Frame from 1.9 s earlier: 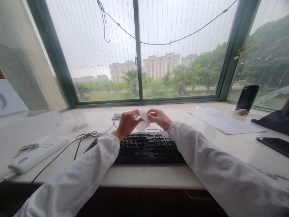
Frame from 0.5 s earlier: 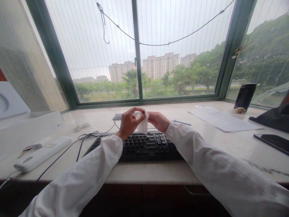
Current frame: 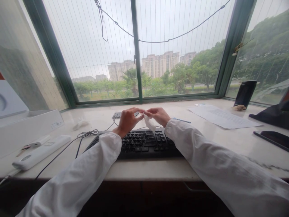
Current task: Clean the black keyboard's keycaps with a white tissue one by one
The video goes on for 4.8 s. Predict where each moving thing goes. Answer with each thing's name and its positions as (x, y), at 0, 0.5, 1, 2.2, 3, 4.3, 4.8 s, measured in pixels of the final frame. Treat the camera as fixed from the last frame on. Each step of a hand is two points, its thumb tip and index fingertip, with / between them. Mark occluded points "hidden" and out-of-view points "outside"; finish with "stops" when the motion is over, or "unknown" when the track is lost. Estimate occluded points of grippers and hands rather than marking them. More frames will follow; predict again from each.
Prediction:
white tissue: (149, 122) (150, 121) (161, 109) hidden hidden hidden hidden
small black keycap: (144, 113) (144, 112) (145, 113) (148, 130) (148, 130) (147, 131) hidden
left hand: (145, 115)/(145, 112) (145, 114)/(144, 111) (146, 114)/(143, 113) (149, 131)/(148, 129) (148, 131)/(148, 130) (148, 132)/(147, 131) (140, 123)/(140, 123)
right hand: (144, 112)/(144, 114) (143, 110)/(143, 110) (158, 103)/(158, 104) (150, 130)/(148, 128) (150, 131)/(148, 129) (148, 132)/(149, 131) (149, 120)/(150, 121)

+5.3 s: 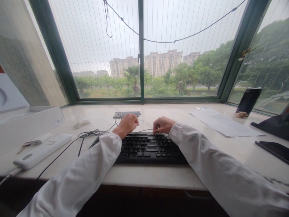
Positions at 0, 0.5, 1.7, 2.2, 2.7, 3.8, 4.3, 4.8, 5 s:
white tissue: hidden hidden hidden (156, 123) (156, 123) (149, 116) (149, 118) (151, 114) (149, 119)
small black keycap: hidden hidden hidden (137, 115) (139, 114) hidden (146, 114) stops
left hand: (138, 124)/(138, 124) (127, 121)/(128, 120) (127, 119)/(127, 118) (138, 117)/(137, 114) (138, 117)/(139, 113) (147, 116)/(146, 113) (146, 116)/(146, 112) stops
right hand: (152, 133)/(153, 131) (153, 133)/(154, 133) (136, 114)/(137, 116) (136, 113)/(139, 116) (154, 116)/(156, 116) (146, 110)/(147, 109) (145, 111)/(146, 109) (151, 106)/(150, 108) (148, 109)/(146, 109)

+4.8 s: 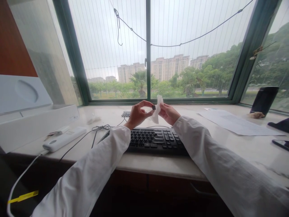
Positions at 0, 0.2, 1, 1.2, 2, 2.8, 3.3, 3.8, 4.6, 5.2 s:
white tissue: (157, 110) (155, 114) (156, 112) (156, 112) (165, 109) hidden hidden (170, 117) stops
small black keycap: (154, 107) (153, 108) (153, 107) (153, 107) (148, 108) (150, 114) (153, 117) (141, 137) (143, 143) (142, 144)
left hand: (155, 111)/(153, 106) (154, 111)/(153, 106) (154, 110)/(153, 106) (154, 110)/(153, 106) (148, 111)/(148, 109) (151, 117)/(149, 114) (153, 119)/(154, 115) (142, 139)/(142, 137) (144, 145)/(143, 143) (143, 146)/(142, 145)
right hand: (157, 103)/(157, 104) (154, 105)/(153, 106) (154, 106)/(153, 104) (154, 106)/(153, 105) (166, 107)/(165, 105) (151, 115)/(152, 115) (150, 115)/(151, 119) (148, 122)/(148, 124) (145, 129)/(147, 133) (144, 131)/(146, 134)

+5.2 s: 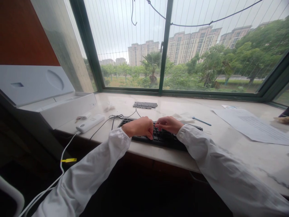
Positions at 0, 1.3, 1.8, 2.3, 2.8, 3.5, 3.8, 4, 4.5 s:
left hand: (153, 139)/(152, 138) (150, 137)/(151, 135) (150, 137)/(152, 136) (151, 137)/(153, 137) (151, 137)/(152, 136) (143, 109)/(144, 109) (138, 103)/(138, 104) (137, 106)/(138, 107) (139, 104)/(138, 105)
right hand: (155, 126)/(156, 128) (151, 136)/(153, 136) (152, 136)/(154, 136) (153, 137)/(155, 137) (153, 135)/(155, 135) (178, 117)/(180, 116) (177, 114)/(179, 115) (167, 113)/(169, 114) (147, 108)/(148, 106)

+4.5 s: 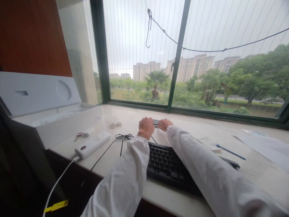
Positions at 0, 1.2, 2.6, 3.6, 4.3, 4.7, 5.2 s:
white tissue: (202, 145) (202, 145) (187, 134) (188, 132) (192, 134) (196, 135) (195, 134)
long black space bar keycap: (156, 126) (180, 129) (191, 141) (189, 138) (194, 140) (193, 140) (192, 141)
left hand: (152, 123)/(151, 124) (185, 143)/(178, 119) (199, 154)/(187, 128) (194, 151)/(187, 124) (195, 157)/(191, 121) (192, 155)/(190, 122) (193, 157)/(192, 125)
right hand: (158, 127)/(159, 125) (196, 136)/(197, 132) (192, 132)/(190, 131) (190, 130)/(187, 129) (193, 129)/(188, 128) (194, 130)/(193, 132) (193, 130)/(192, 128)

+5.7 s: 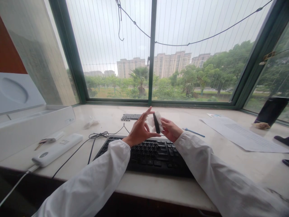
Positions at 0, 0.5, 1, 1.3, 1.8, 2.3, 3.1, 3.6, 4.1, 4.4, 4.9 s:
white tissue: (158, 122) (155, 123) (155, 122) (153, 124) (156, 121) (154, 123) (154, 126) (161, 121) (159, 124) (160, 120) (156, 126)
long black space bar keycap: (156, 123) (152, 118) (150, 119) (150, 123) (157, 124) (152, 118) (154, 123) (156, 123) (157, 130) (156, 125) (152, 118)
left hand: (161, 137)/(152, 107) (158, 129)/(147, 104) (158, 129)/(148, 108) (156, 132)/(148, 111) (161, 136)/(157, 112) (160, 130)/(152, 108) (158, 134)/(155, 112) (160, 136)/(157, 111) (161, 142)/(157, 116) (160, 137)/(156, 111) (159, 130)/(151, 107)
right hand: (157, 120)/(155, 118) (156, 123)/(154, 121) (155, 122)/(156, 120) (153, 125)/(156, 122) (159, 117)/(156, 117) (157, 121)/(151, 123) (155, 127)/(153, 122) (161, 119)/(157, 118) (157, 122)/(160, 118) (161, 115)/(159, 115) (156, 124)/(150, 122)

